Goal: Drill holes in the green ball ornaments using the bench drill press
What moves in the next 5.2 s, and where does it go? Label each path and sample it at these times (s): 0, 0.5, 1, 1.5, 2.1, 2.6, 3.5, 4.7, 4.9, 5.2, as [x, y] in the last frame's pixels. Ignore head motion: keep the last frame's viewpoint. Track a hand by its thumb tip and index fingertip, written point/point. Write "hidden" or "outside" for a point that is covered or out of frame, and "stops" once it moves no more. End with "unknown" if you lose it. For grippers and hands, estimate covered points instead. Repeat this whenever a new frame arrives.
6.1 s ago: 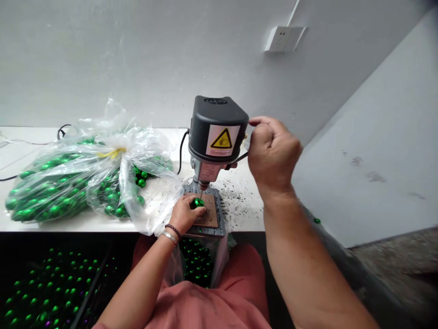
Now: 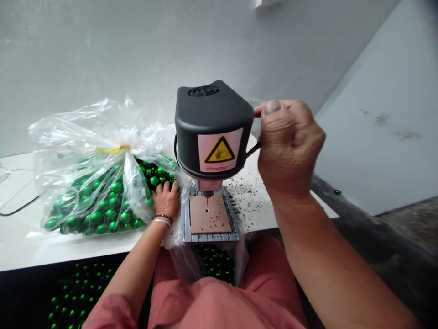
drill press feed lever with red grip: [255, 148] [254, 151] [255, 151] [257, 154] [258, 158] [260, 160] [261, 160] [250, 179] [254, 185] [251, 186]
shiny green ball ornament: hidden hidden [176, 199] [195, 211] [197, 211] [201, 210] [208, 208] stops
shiny green ball ornament: hidden hidden [173, 223] [181, 228] [190, 233] hidden hidden hidden hidden hidden
left hand: [178, 192]/[177, 182] [178, 198]/[178, 187] [171, 200]/[177, 208] [201, 216]/[195, 205] [199, 214]/[196, 203] [204, 212]/[198, 206] [211, 212]/[208, 205] [212, 215]/[206, 214] stops
right hand: [277, 107]/[251, 118] [277, 106]/[251, 120] [280, 107]/[254, 122] [284, 105]/[257, 125] [285, 105]/[260, 126] [281, 107]/[261, 128] [278, 109]/[266, 131] [269, 182]/[251, 184] [271, 190]/[257, 170] [266, 197]/[254, 177]

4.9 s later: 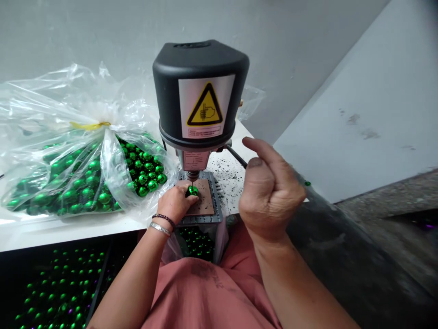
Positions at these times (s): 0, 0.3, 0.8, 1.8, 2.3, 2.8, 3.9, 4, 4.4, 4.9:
drill press feed lever with red grip: [240, 159] [237, 161] [235, 163] [246, 138] [244, 132] [243, 132] [244, 132] [246, 131] [249, 151] [243, 159]
shiny green ball ornament: hidden hidden hidden [173, 201] [186, 194] [191, 191] stops
left hand: [196, 197]/[190, 196] [196, 197]/[190, 196] [195, 198]/[191, 196] [183, 201]/[181, 195] [191, 198]/[185, 190] [195, 196]/[191, 184] [199, 197]/[195, 185] [199, 197]/[196, 185] [198, 196]/[196, 189] [197, 197]/[194, 189]
right hand: [257, 164]/[244, 144] [251, 173]/[241, 151] [247, 178]/[238, 160] [273, 100]/[245, 102] [271, 70]/[241, 93] [268, 62]/[241, 87] [271, 62]/[243, 92] [274, 66]/[243, 93] [266, 142]/[250, 127] [254, 164]/[244, 148]

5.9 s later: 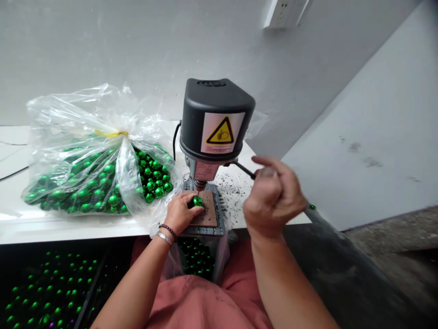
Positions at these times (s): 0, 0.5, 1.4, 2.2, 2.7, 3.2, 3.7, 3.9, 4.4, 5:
drill press feed lever with red grip: [247, 171] [252, 153] [254, 156] [249, 148] [250, 149] [251, 173] [245, 174] [240, 173] [250, 151] [251, 151]
shiny green ball ornament: [197, 202] [203, 276] hidden hidden hidden hidden hidden hidden hidden hidden
shiny green ball ornament: hidden hidden [180, 192] [194, 199] [198, 200] [198, 201] [197, 201] [197, 201] [197, 205] hidden
shiny green ball ornament: hidden hidden [171, 205] hidden hidden hidden hidden hidden hidden [186, 205]
left hand: [201, 207]/[199, 197] [182, 197]/[182, 190] [176, 189]/[179, 183] [200, 202]/[197, 196] [201, 205]/[199, 199] [201, 206]/[200, 200] [201, 206]/[200, 203] [201, 206]/[200, 203] [201, 212]/[199, 205] [178, 193]/[188, 196]
right hand: [263, 171]/[251, 157] [272, 125]/[252, 125] [277, 130]/[254, 134] [266, 103]/[252, 123] [267, 100]/[253, 123] [258, 179]/[248, 164] [251, 186]/[247, 172] [247, 192]/[240, 179] [271, 113]/[251, 124] [275, 114]/[251, 124]

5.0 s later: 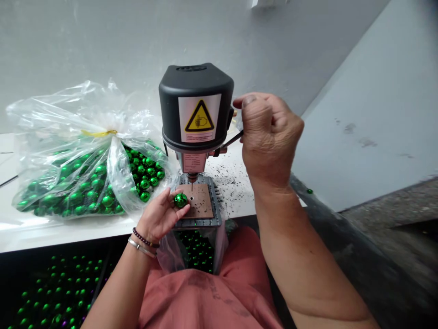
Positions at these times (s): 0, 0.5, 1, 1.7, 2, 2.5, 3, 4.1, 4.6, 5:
drill press feed lever with red grip: [235, 138] [236, 133] [232, 130] [236, 139] [238, 145] [234, 163] [227, 167] [236, 134] stops
shiny green ball ornament: [180, 200] [179, 197] [183, 193] [193, 194] [193, 195] [193, 195] [192, 196] hidden hidden hidden
shiny green ball ornament: hidden hidden hidden hidden hidden hidden hidden hidden [170, 189] [186, 195]
left hand: [171, 189]/[181, 190] [177, 190]/[183, 195] [185, 193]/[182, 187] [196, 198]/[195, 189] [196, 199]/[195, 191] [196, 200]/[194, 192] [195, 200]/[195, 191] [158, 183]/[158, 177] [170, 189]/[171, 182] [189, 199]/[190, 192]
right hand: [254, 96]/[233, 110] [251, 87]/[232, 108] [243, 75]/[231, 103] unknown

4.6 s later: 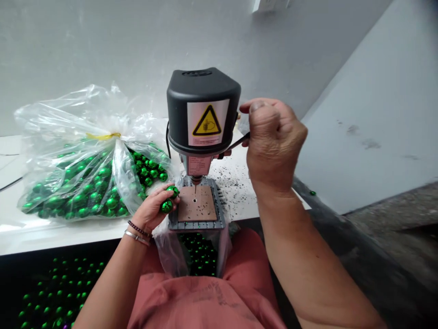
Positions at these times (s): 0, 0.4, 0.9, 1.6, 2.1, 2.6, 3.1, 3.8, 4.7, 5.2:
drill press feed lever with red grip: [242, 140] [240, 137] [236, 137] [244, 158] [238, 165] [234, 167] [241, 138] [241, 138] [235, 138] [238, 150]
shiny green ball ornament: [173, 192] [190, 197] [196, 197] [196, 198] [196, 198] [196, 197] [199, 227] hidden hidden hidden
shiny green ball ornament: [166, 206] hidden hidden hidden hidden hidden hidden [177, 205] [193, 196] [197, 196]
left hand: [173, 192]/[175, 185] [193, 202]/[193, 195] [198, 202]/[199, 196] [200, 203]/[197, 198] [199, 203]/[198, 200] [199, 204]/[198, 197] [203, 235]/[204, 225] [188, 209]/[183, 198] [197, 197]/[196, 191] [201, 201]/[199, 192]
right hand: [260, 102]/[240, 111] [256, 85]/[236, 108] [248, 79]/[236, 106] [258, 155]/[241, 151] [247, 178]/[236, 170] [243, 187]/[231, 181] [259, 95]/[240, 121] [258, 95]/[240, 117] [249, 82]/[238, 106] unknown

